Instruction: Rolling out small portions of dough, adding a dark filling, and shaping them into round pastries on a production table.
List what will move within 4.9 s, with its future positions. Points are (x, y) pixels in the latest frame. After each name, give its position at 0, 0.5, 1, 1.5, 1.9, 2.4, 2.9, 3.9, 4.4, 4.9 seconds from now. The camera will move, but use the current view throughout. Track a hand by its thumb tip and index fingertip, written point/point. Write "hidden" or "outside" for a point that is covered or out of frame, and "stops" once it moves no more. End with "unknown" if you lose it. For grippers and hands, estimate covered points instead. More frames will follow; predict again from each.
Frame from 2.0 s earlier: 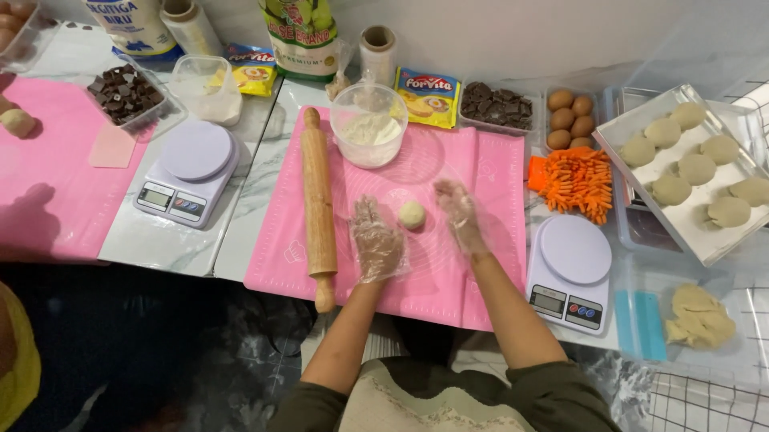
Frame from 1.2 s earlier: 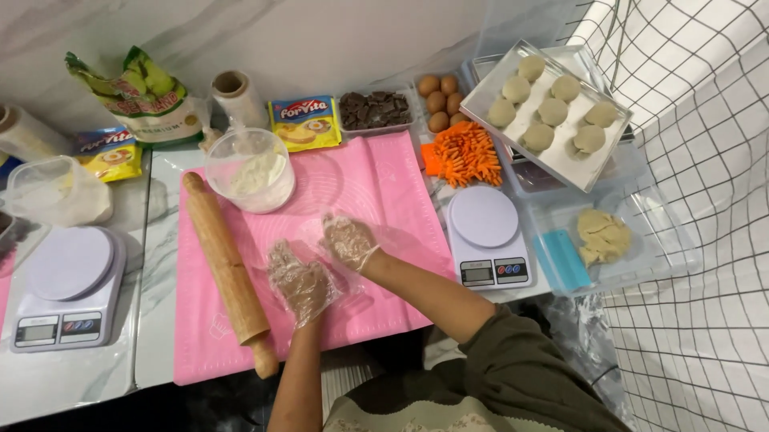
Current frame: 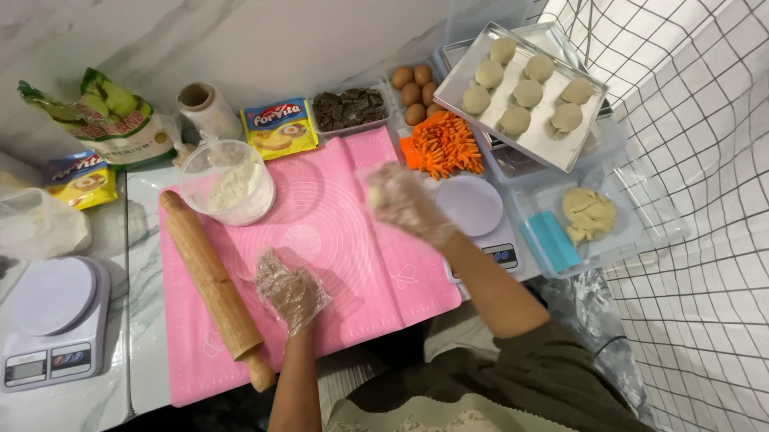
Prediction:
small round dough ball: (381, 196) (564, 137) (553, 142) stops
large lump of dough: (588, 214) (588, 214) (588, 214) (588, 214) (588, 214) (588, 214) (588, 214) (588, 214) (604, 207) (581, 231)
left hand: (304, 273)/(271, 252) (304, 273)/(274, 249) (301, 274)/(279, 251) (301, 274)/(282, 252) (301, 274)/(284, 253) (296, 273)/(283, 252) (299, 272)/(281, 254) (294, 271)/(275, 252) (287, 272)/(271, 253) (294, 273)/(277, 254)
right hand: (376, 213)/(374, 181) (550, 154)/(563, 127) (587, 131)/(586, 124) (552, 144)/(561, 125) (568, 119)/(582, 113) (572, 134)/(582, 128) (517, 277)/(493, 257) (565, 224)/(607, 194) (599, 207)/(609, 203) (583, 231)/(578, 224)

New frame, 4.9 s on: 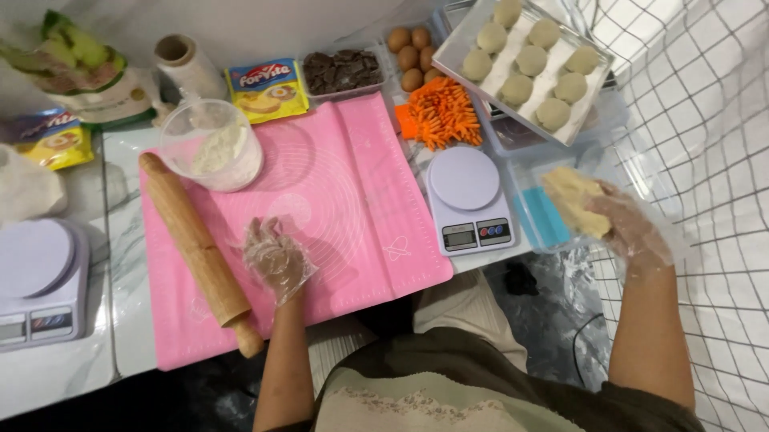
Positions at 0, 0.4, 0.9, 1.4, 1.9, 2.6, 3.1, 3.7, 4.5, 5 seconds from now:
large lump of dough: (577, 200) (342, 235) (327, 229) (340, 221) (323, 209) (324, 249) (322, 242) (299, 210) (319, 221) (317, 214)
left hand: (282, 239)/(263, 219) (278, 245)/(281, 244) (308, 220)/(306, 207) (326, 205)/(316, 213) (316, 196)/(304, 210) (295, 242)/(293, 233) (320, 228)/(312, 236) (310, 204)/(300, 206) (310, 201)/(299, 216) (308, 192)/(293, 212)
right hand: (579, 200)/(574, 194) (363, 258)/(340, 219) (329, 215)/(330, 206) (325, 209)/(331, 198) (303, 185)/(327, 187) (330, 218)/(332, 213) (296, 222)/(312, 226) (297, 200)/(315, 210) (300, 205)/(312, 214) (306, 191)/(320, 202)

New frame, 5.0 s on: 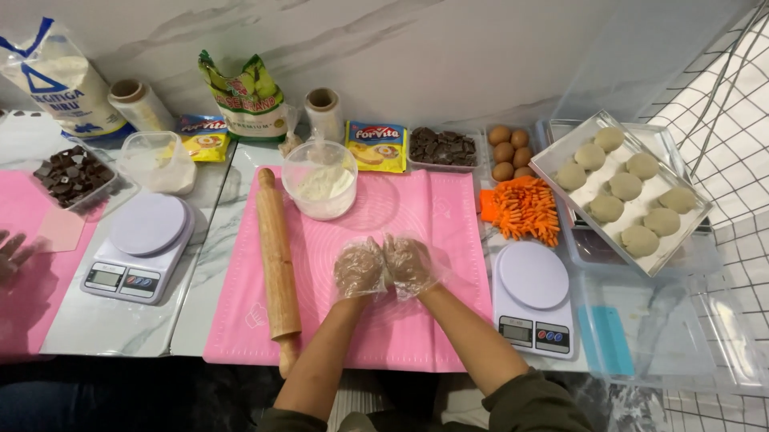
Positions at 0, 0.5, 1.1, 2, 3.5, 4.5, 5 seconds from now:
large lump of dough: (384, 264) (382, 263) (379, 264) (395, 289) (712, 312) (660, 331) (660, 331)
left hand: (377, 240)/(357, 254) (378, 239)/(363, 258) (365, 242)/(349, 258) (391, 284)/(385, 286) (340, 285)/(352, 275) stops
right hand: (383, 241)/(390, 254) (385, 233)/(393, 247) (386, 248)/(391, 239) (397, 278)/(406, 279) (719, 314)/(743, 316) (674, 248)/(678, 256) (654, 266)/(667, 262)

